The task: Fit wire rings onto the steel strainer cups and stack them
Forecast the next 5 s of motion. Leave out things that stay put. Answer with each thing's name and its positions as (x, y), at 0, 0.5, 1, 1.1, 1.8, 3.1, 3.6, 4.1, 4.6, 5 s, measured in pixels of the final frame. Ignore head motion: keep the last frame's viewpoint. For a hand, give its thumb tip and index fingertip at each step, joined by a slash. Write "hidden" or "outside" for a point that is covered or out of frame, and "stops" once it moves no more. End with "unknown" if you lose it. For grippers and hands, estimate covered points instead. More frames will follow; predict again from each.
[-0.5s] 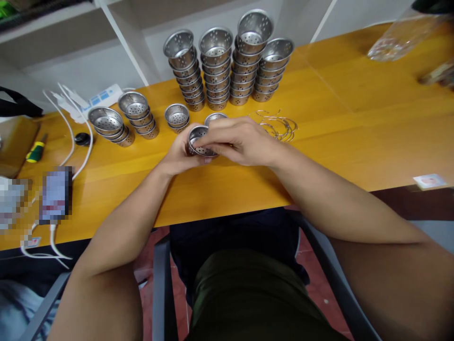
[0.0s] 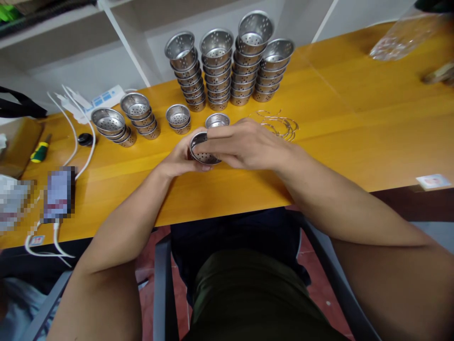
steel strainer cup: (204, 149) (206, 155) (205, 138) (202, 133) (204, 134) (199, 135) (199, 135) (192, 129) (178, 109) (178, 111)
thin wire ring: hidden hidden (218, 109) (214, 110) (212, 122) (205, 133) (206, 134) (201, 130) hidden hidden
left hand: (207, 174)/(212, 139) (204, 182)/(217, 147) (213, 162)/(208, 125) (211, 160)/(203, 117) (215, 157)/(206, 116) (216, 155)/(208, 121) (215, 156)/(208, 121) (212, 148)/(197, 109) (192, 118)/(169, 97) (192, 118)/(170, 98)
right hand: (210, 151)/(195, 157) (209, 153)/(195, 162) (215, 111)/(214, 100) (213, 112)/(214, 104) (202, 124)/(214, 123) (203, 147)/(212, 135) (202, 151)/(214, 136) (199, 150)/(199, 139) (208, 119)/(208, 105) (207, 123)/(208, 118)

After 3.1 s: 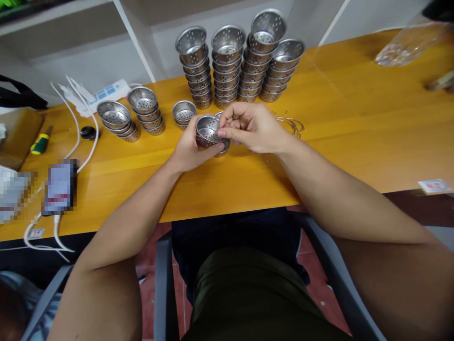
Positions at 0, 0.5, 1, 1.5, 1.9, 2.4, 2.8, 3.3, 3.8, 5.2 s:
steel strainer cup: (208, 131) (208, 131) (202, 124) (185, 104) (184, 106) (185, 106) (183, 105) stops
steel strainer cup: (223, 148) (223, 148) (223, 148) (223, 148) (223, 148) (223, 148) (223, 148) (223, 148) (223, 148) (197, 124)
left hand: (222, 152)/(215, 118) (221, 153)/(215, 118) (218, 145)/(205, 105) (198, 114)/(176, 92) (198, 114)/(176, 93) (195, 114)/(175, 94) (195, 113)/(176, 95) (197, 112)/(178, 93) (206, 117)/(174, 85) (222, 137)/(195, 100)
right hand: (213, 142)/(220, 132) (212, 146)/(222, 133) (207, 146)/(205, 135) (216, 116)/(215, 102) (215, 119)/(215, 114) (215, 120)/(216, 117) (213, 119)/(217, 119) (216, 116)/(218, 117) (247, 93)/(253, 104) (239, 115)/(241, 112)

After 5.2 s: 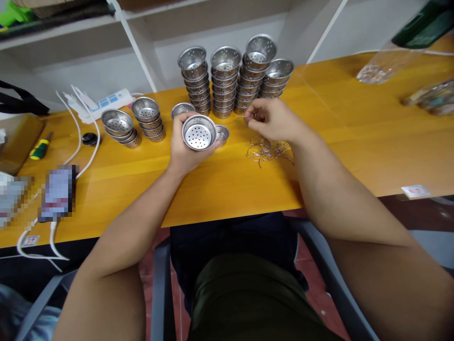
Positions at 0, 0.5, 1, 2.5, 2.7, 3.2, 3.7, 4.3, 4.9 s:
steel strainer cup: (199, 134) (203, 133) (207, 132) (212, 137) (214, 138) (214, 138) (209, 138) (208, 137) (204, 133)
thin wire ring: (247, 120) (233, 119) (231, 113) (219, 130) (220, 130) (218, 133) (216, 138) (215, 138) (208, 134)
left hand: (220, 145)/(195, 110) (220, 150)/(201, 115) (219, 153)/(203, 116) (225, 157)/(210, 127) (227, 158)/(211, 128) (230, 161)/(212, 127) (224, 157)/(211, 130) (222, 155)/(209, 125) (219, 149)/(202, 115)
right hand: (236, 124)/(239, 121) (225, 117)/(230, 113) (231, 114)/(229, 114) (213, 133)/(216, 132) (213, 133)/(216, 133) (210, 132)/(212, 127) (217, 151)/(221, 137) (219, 149)/(218, 138) (212, 151)/(206, 134)

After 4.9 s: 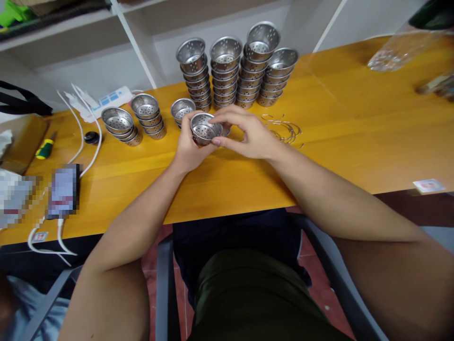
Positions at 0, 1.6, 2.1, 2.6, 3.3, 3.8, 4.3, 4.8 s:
steel strainer cup: (204, 129) hidden hidden (177, 103) stops
right hand: (212, 147)/(207, 130) (215, 127)/(212, 113) (215, 129)/(213, 119) (214, 131)/(214, 121) (246, 120)/(241, 116) (265, 130)/(260, 136) (251, 139)/(253, 132) (246, 128)/(242, 126)

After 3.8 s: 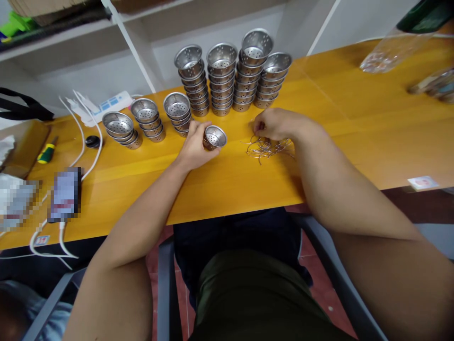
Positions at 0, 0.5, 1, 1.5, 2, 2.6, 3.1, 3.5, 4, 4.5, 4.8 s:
steel strainer cup: (214, 138) (216, 137) (209, 132) (204, 132) (207, 133) (210, 136) (212, 137) (207, 138) (207, 138) (203, 133) (205, 133)
thin wire ring: hidden hidden (237, 136) (239, 113) (223, 122) (220, 128) (216, 132) (213, 136) (212, 138) (209, 133) hidden
left hand: (217, 151)/(210, 123) (221, 151)/(211, 124) (219, 146)/(205, 121) (213, 142)/(202, 122) (219, 148)/(206, 119) (224, 153)/(210, 123) (229, 153)/(212, 124) (220, 151)/(211, 129) (222, 152)/(208, 127) (219, 146)/(203, 121) (217, 151)/(203, 122)
right hand: (262, 132)/(258, 137) (249, 140)/(251, 134) (243, 130)/(240, 128) (238, 114)/(233, 110) (212, 123)/(217, 123) (215, 131)/(215, 129) (215, 131)/(210, 126) (215, 146)/(217, 135) (213, 150)/(217, 139) (211, 144)/(210, 129) (208, 152)/(202, 140)

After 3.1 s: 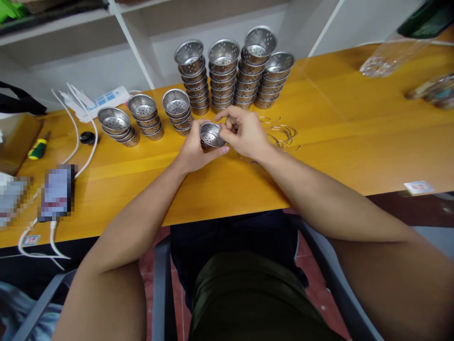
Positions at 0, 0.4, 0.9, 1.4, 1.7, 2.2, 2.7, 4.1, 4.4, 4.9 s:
steel strainer cup: (211, 136) (207, 137) (207, 137) (202, 132) (204, 132) (213, 124) (214, 125) (155, 141) (152, 137) (153, 130)
short stack of steel strainer cups: (146, 117) (146, 117) (146, 117) (146, 117) (146, 117) (146, 117) (146, 117) (146, 117) (140, 109) (140, 104)
left hand: (228, 153)/(211, 123) (219, 150)/(210, 128) (221, 151)/(208, 126) (218, 146)/(202, 120) (216, 151)/(203, 120) (209, 143)/(198, 125) (208, 143)/(198, 124) (163, 152)/(155, 142) (160, 147)/(152, 139) (162, 144)/(148, 131)
right hand: (214, 130)/(210, 125) (215, 145)/(217, 134) (213, 150)/(217, 138) (211, 144)/(209, 128) (207, 151)/(202, 139) (208, 139)/(211, 127) (209, 140)/(211, 128) (212, 140)/(211, 134) stops

